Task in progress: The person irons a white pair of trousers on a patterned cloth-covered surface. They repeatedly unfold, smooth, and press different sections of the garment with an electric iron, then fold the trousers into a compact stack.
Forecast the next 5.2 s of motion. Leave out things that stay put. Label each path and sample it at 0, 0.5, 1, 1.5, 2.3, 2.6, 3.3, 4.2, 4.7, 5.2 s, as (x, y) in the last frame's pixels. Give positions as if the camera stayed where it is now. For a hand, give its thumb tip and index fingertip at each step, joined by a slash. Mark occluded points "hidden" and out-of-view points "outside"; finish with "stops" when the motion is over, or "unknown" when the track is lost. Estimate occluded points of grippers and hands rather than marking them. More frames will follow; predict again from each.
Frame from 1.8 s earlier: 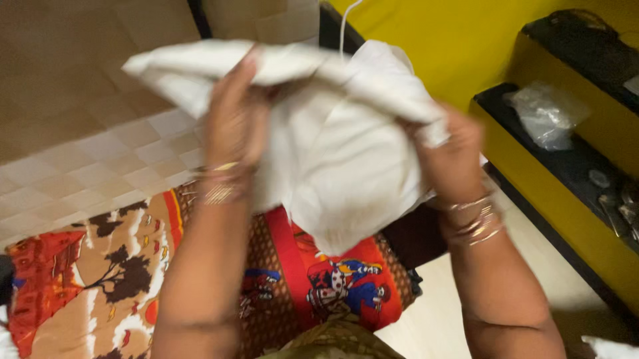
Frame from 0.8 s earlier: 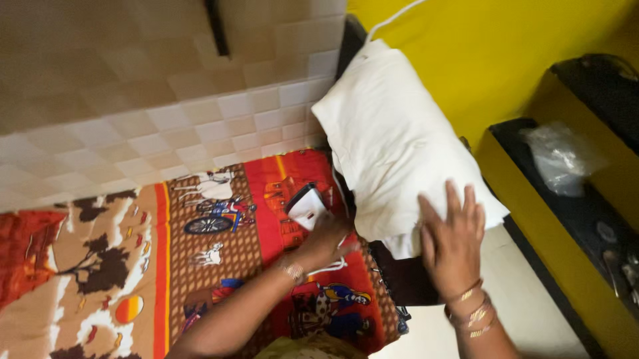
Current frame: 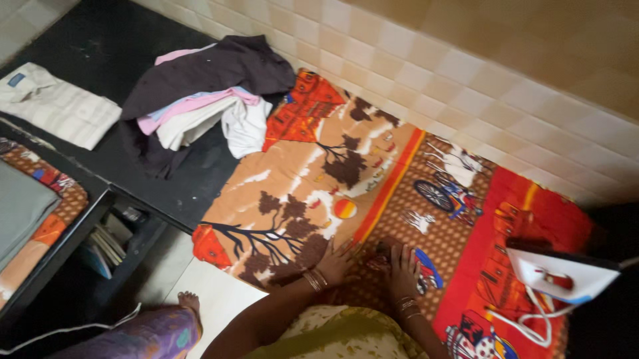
white trousers: (230, 120) (230, 120) (198, 134) (273, 112) (380, 250) (382, 188) (350, 224) (331, 215) (326, 217) (323, 219)
left hand: (358, 278)/(363, 251) (260, 178)/(242, 178) (222, 136)/(224, 141) (318, 161)/(321, 128) (324, 285)/(330, 273) (288, 165)/(289, 145) (335, 262)/(337, 235) (303, 234)/(303, 218) (263, 203)/(268, 203) (295, 238)/(299, 239)
right hand: (381, 265)/(394, 244) (364, 249)/(377, 230) (361, 255)/(374, 235) (365, 258)/(380, 240) (421, 255)/(415, 253) (460, 240)/(461, 226) (390, 279)/(403, 274) (369, 270)/(389, 257) (381, 264)/(395, 251) (375, 290)/(401, 259)

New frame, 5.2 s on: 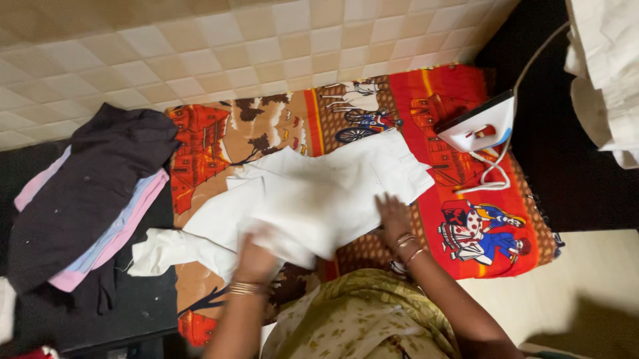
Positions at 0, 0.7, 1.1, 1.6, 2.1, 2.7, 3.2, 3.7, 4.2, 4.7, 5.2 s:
white trousers: (290, 204) (248, 211) (217, 205) (292, 141) (233, 166) (245, 210) (304, 195) (313, 198) (298, 192) (295, 194) (293, 200)
left hand: (275, 236)/(279, 234) (337, 234)/(311, 199) (233, 185)/(235, 179) (303, 179)/(316, 178) (263, 202)/(274, 197) (147, 203)/(153, 189) (268, 227)/(250, 203) (289, 230)/(293, 215) (268, 213)/(266, 205) (278, 221)/(280, 204) (285, 235)/(277, 215)
right hand: (370, 233)/(377, 193) (337, 210)/(340, 185) (353, 214)/(361, 178) (285, 263)/(283, 224) (349, 205)/(357, 183) (429, 207)/(430, 179) (449, 202)/(480, 196) (491, 202)/(498, 195) (431, 175)/(449, 165) (445, 179)/(449, 176) (450, 182)/(456, 181)

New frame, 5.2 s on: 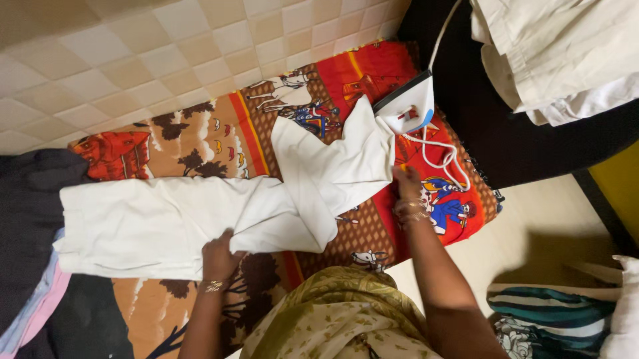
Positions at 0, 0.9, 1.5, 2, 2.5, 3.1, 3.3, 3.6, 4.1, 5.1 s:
white trousers: (250, 211) (240, 224) (219, 206) (230, 209) (236, 226) (237, 201) stops
left hand: (243, 251)/(231, 232) (226, 197)/(228, 180) (250, 219)/(242, 199) (319, 208)/(315, 175) (204, 213)/(198, 208) (179, 161)/(176, 160) (309, 225)/(293, 197) (311, 254)/(301, 224) (305, 245)/(304, 236) (315, 210)/(296, 191)
right hand: (397, 165)/(402, 163) (427, 207)/(420, 204) (415, 196)/(427, 174) (426, 210)/(417, 198) (457, 231)/(457, 218) (448, 145)/(465, 122) (401, 179)/(402, 166) (426, 203)/(445, 189) (441, 197)/(449, 196) (420, 152)/(442, 135)

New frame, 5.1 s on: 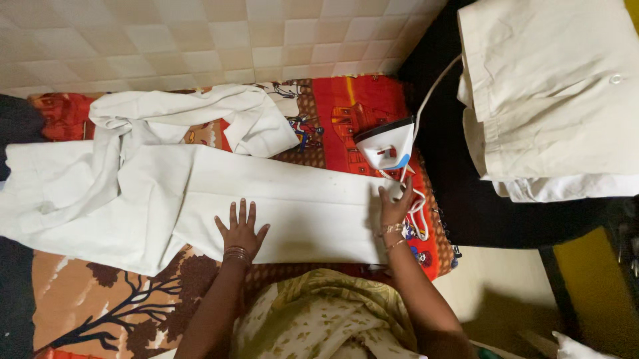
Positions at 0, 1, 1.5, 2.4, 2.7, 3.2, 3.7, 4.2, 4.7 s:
white and blue electric iron: (387, 147) (342, 236) (374, 201) (327, 235) (303, 196) (260, 207) (292, 211) (328, 237) (372, 213)
left hand: (268, 227)/(254, 203) (267, 230)/(252, 205) (266, 229)/(251, 205) (270, 228)/(254, 204) (263, 231)/(250, 205) (198, 230)/(175, 207) (197, 230)/(175, 207) (197, 228)/(174, 204) (211, 230)/(188, 214)
right hand: (383, 191)/(407, 180) (347, 246)/(349, 220) (385, 210)/(382, 183) (347, 241)/(327, 220) (319, 201)/(304, 176) (282, 208)/(260, 186) (314, 217)/(299, 192) (349, 249)/(338, 221) (389, 220)/(383, 195)

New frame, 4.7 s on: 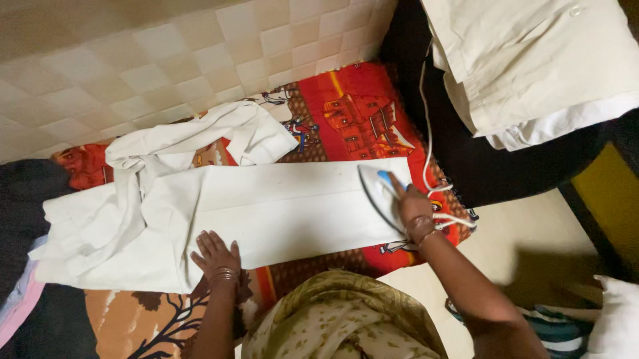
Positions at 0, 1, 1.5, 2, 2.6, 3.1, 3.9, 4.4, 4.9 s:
white trousers: (210, 211) (210, 211) (210, 211) (210, 211) (210, 211) (210, 211) (212, 207) (213, 203) (228, 200)
white and blue electric iron: (383, 194) (356, 204) (340, 221) (381, 122) (388, 106) stops
left hand: (234, 241)/(210, 230) (287, 237)/(269, 218) (287, 235)/(268, 216) (290, 233)/(272, 215) (289, 234)/(270, 217) (288, 233)/(269, 216) (284, 232)/(264, 216) (255, 228)/(243, 223) (162, 164)/(172, 161)
right hand: (401, 198)/(390, 175) (378, 204)/(356, 186) (359, 219)/(337, 207) (393, 135)/(405, 111) (385, 116)/(399, 97) (392, 119)/(402, 105) (282, 119)/(287, 120) (373, 169)/(368, 167) (418, 176)/(416, 182)

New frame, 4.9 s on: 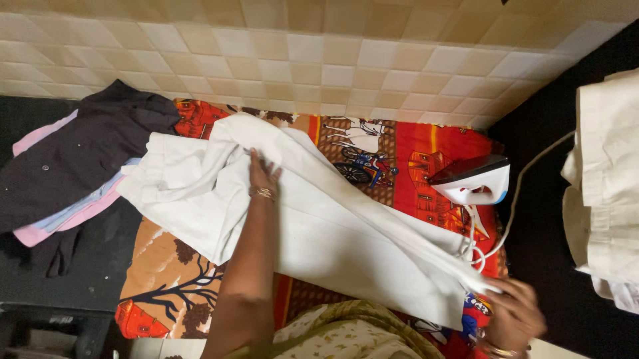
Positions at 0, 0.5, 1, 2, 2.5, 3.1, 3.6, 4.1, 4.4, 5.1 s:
white trousers: (290, 211) (305, 221) (288, 223) (291, 225) (288, 222) (292, 225) (293, 228) (293, 229) (293, 231) (296, 238)
left hand: (252, 153)/(259, 153) (232, 120)/(236, 124) (178, 207)/(177, 211) (359, 307)/(363, 297) (361, 303)/(364, 294) (342, 278)/(357, 265) (310, 265)/(318, 248) (311, 279)/(329, 269) (285, 274)/(299, 254) (319, 240)/(316, 228)
right hand: (491, 287)/(487, 292) (517, 287)/(518, 288) (463, 328)/(461, 324) (467, 290)/(470, 291) (441, 258)/(442, 258) (440, 282)/(438, 277) (438, 273)/(438, 263) (471, 309)/(473, 302) (457, 329)/(479, 304) (467, 284)/(465, 271)

